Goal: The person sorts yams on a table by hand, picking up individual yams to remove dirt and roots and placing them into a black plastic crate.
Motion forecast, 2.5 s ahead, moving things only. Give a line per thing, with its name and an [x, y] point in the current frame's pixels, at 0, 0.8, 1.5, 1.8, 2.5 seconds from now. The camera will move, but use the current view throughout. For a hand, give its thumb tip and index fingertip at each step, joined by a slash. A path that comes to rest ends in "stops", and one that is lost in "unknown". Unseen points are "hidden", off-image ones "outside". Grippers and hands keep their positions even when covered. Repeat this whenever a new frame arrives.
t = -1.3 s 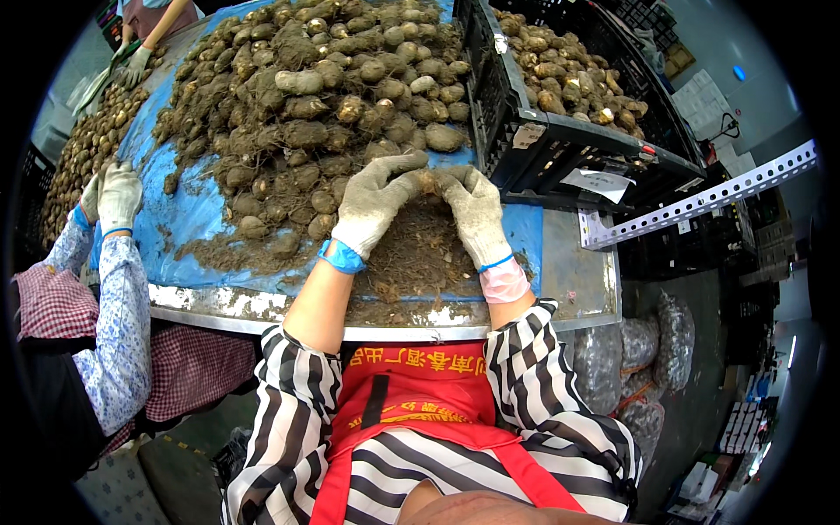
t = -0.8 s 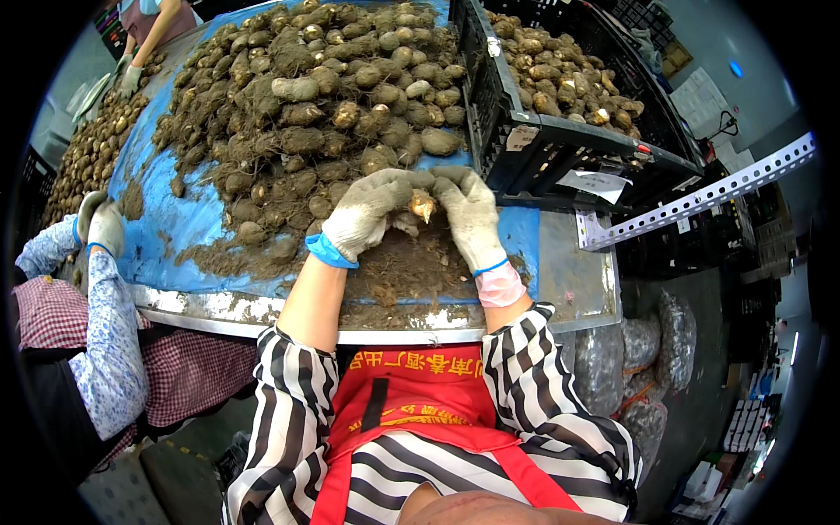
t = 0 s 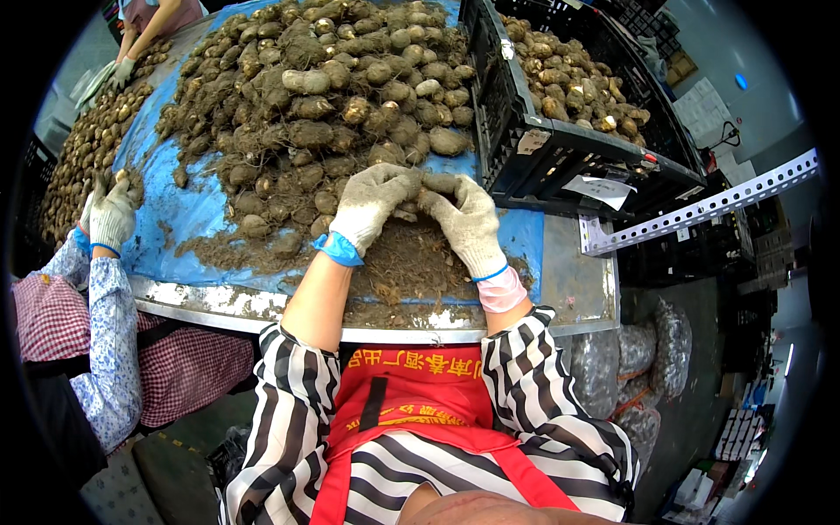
small brown yam with a pale tip: [411, 205] [426, 186] [417, 176] [413, 172] [404, 164]
left hand: [413, 179]/[418, 173] [427, 191]/[428, 165] [425, 196]/[443, 196] [403, 170]/[424, 152] [395, 162]/[405, 138]
right hand: [426, 194]/[428, 179] [442, 186]/[441, 178] [436, 194]/[430, 168] [441, 189]/[446, 165] [431, 200]/[426, 191]

